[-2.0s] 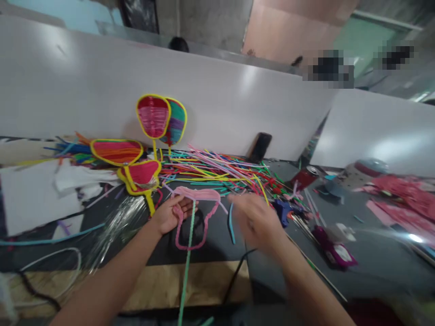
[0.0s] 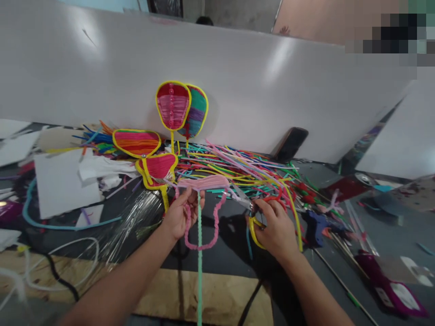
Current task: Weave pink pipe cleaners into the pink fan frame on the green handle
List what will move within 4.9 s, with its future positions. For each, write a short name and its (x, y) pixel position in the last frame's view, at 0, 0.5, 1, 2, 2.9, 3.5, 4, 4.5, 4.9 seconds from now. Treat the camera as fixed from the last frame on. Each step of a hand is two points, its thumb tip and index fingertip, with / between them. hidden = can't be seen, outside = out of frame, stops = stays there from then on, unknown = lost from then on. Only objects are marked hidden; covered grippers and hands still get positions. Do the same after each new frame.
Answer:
pink fan frame with green handle: (200, 214) (208, 222) (204, 221) (227, 239) (223, 235) (214, 221) (221, 227) (224, 227) (226, 229)
scissors with yellow and red handles: (254, 210) (254, 211) (255, 210) (239, 218) (263, 200) (277, 213) (285, 216) stops
left hand: (190, 191)/(193, 189) (201, 196)/(210, 198) (200, 194)/(206, 195) (230, 229)/(231, 202) (224, 226)/(224, 201) (205, 198)/(207, 194) (214, 204)/(213, 198) (204, 194)/(202, 196) (202, 197)/(201, 199)
right hand: (252, 216)/(252, 202) (253, 214)/(254, 200) (254, 216)/(251, 201) (237, 224)/(236, 204) (263, 208)/(264, 191) (282, 205)/(281, 197) (250, 210)/(247, 215) stops

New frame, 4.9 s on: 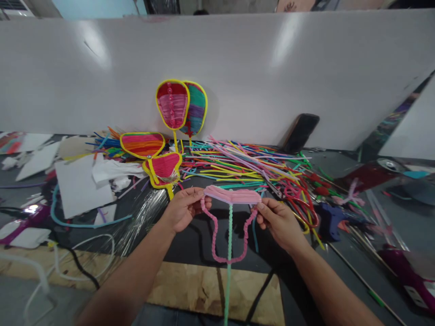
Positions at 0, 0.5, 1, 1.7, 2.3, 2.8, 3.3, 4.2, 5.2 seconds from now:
pink fan frame with green handle: (230, 224) (230, 225) (228, 223) (227, 222) (228, 223) (228, 225) (220, 218) (221, 222) (214, 236)
light pink pipe cleaner: hidden hidden hidden hidden hidden hidden hidden (268, 244) (227, 221)
left hand: (205, 193)/(205, 195) (205, 196)/(200, 199) (204, 194)/(200, 196) (203, 193)/(200, 194) (204, 193)/(202, 194) (213, 198)/(208, 198) (200, 191)/(201, 185) (218, 269)/(222, 246) (226, 310)/(225, 270)
right hand: (257, 204)/(255, 209) (257, 204)/(254, 209) (258, 204)/(254, 211) (259, 204)/(254, 211) (259, 203)/(256, 212) (267, 178)/(261, 174) (283, 160)/(281, 164) (321, 255)/(307, 249) (260, 248)/(255, 243)

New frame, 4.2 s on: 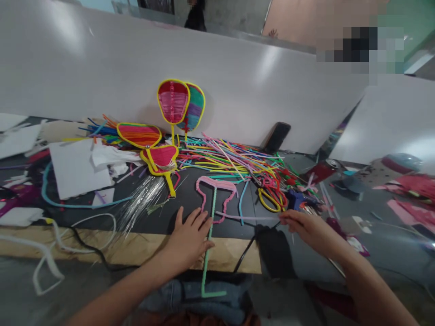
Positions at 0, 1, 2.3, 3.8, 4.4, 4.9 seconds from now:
pink fan frame with green handle: (214, 203) (208, 213) (208, 215) (210, 214) (210, 214) (213, 214)
light pink pipe cleaner: (250, 218) (219, 202) (184, 246) (181, 230) stops
left hand: (211, 239)/(214, 222) (218, 266)/(217, 239) (204, 251)/(217, 244) (202, 245)/(212, 236) (206, 237)/(207, 240) (197, 234)/(204, 237)
right hand: (286, 219)/(278, 218) (245, 220)/(240, 219) (228, 238)/(216, 230) (221, 237)/(218, 239) stops

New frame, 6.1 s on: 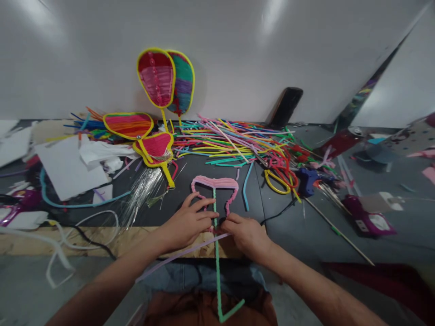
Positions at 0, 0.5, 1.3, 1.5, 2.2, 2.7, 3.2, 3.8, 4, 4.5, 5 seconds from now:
light pink pipe cleaner: (184, 254) (214, 186) (190, 214) (192, 211) (183, 244) (207, 202) (207, 187) (210, 194) (209, 194) (209, 196) (203, 198)
left hand: (208, 228)/(212, 230) (221, 232)/(224, 230) (208, 224)/(218, 225) (211, 224)/(218, 224) (218, 257)/(223, 240) (228, 249)/(229, 230) (227, 247)/(230, 231) (231, 253)/(227, 235) (232, 254)/(228, 233) (213, 229)/(223, 230) (212, 230)/(223, 230)
right hand: (231, 229)/(221, 231) (232, 211)/(235, 219) (228, 230)/(226, 231) (227, 232)/(224, 232) (234, 233)/(224, 230) (234, 206)/(235, 213) (230, 206)/(233, 208) (232, 219)/(236, 218) (234, 222)/(235, 220) (233, 230)/(231, 231) (238, 230)/(229, 233)

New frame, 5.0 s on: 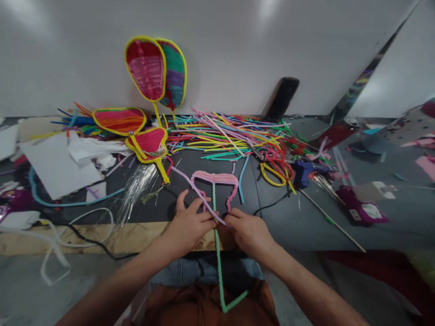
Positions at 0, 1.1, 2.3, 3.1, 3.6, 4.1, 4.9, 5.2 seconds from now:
pink fan frame with green handle: (214, 199) (216, 202) (201, 198) (201, 197) (207, 195) stops
light pink pipe cleaner: (198, 193) (206, 183) (220, 155) (201, 166) (209, 157) (198, 171) (198, 175) (201, 167)
left hand: (208, 224)/(219, 224) (206, 205)/(206, 202) (161, 160)/(165, 148) (182, 178)/(182, 177) (185, 178)/(187, 174) (187, 181)/(189, 174) (189, 190)/(194, 194) (200, 198)/(213, 194)
right hand: (233, 224)/(225, 227) (231, 205)/(231, 207) (238, 175)/(237, 177) (221, 178)/(220, 174) (229, 171)/(228, 166) (224, 186)/(225, 187) (223, 187)/(222, 189) (226, 184)/(225, 188)

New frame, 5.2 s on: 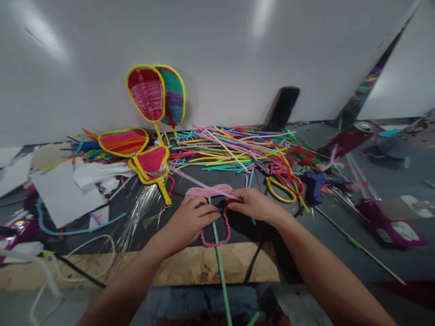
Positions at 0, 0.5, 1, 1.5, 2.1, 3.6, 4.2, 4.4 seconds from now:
pink fan frame with green handle: (213, 216) (211, 214) (208, 217) stops
light pink pipe cleaner: (204, 187) (202, 192) (217, 191) (223, 198) (217, 198) (214, 202) stops
left hand: (205, 220)/(218, 216) (203, 216)/(214, 216) (193, 196)/(200, 187) (200, 201)/(207, 196) (197, 204)/(201, 203) (183, 192)/(190, 194) (186, 186)/(188, 183) (181, 183)/(184, 184)
right hand: (231, 204)/(230, 208) (232, 196)/(226, 195) (252, 179)/(246, 180) (222, 200)/(213, 195) (224, 201)/(224, 203) (233, 198)/(233, 199) (227, 198)/(225, 202) (225, 199)/(224, 202)

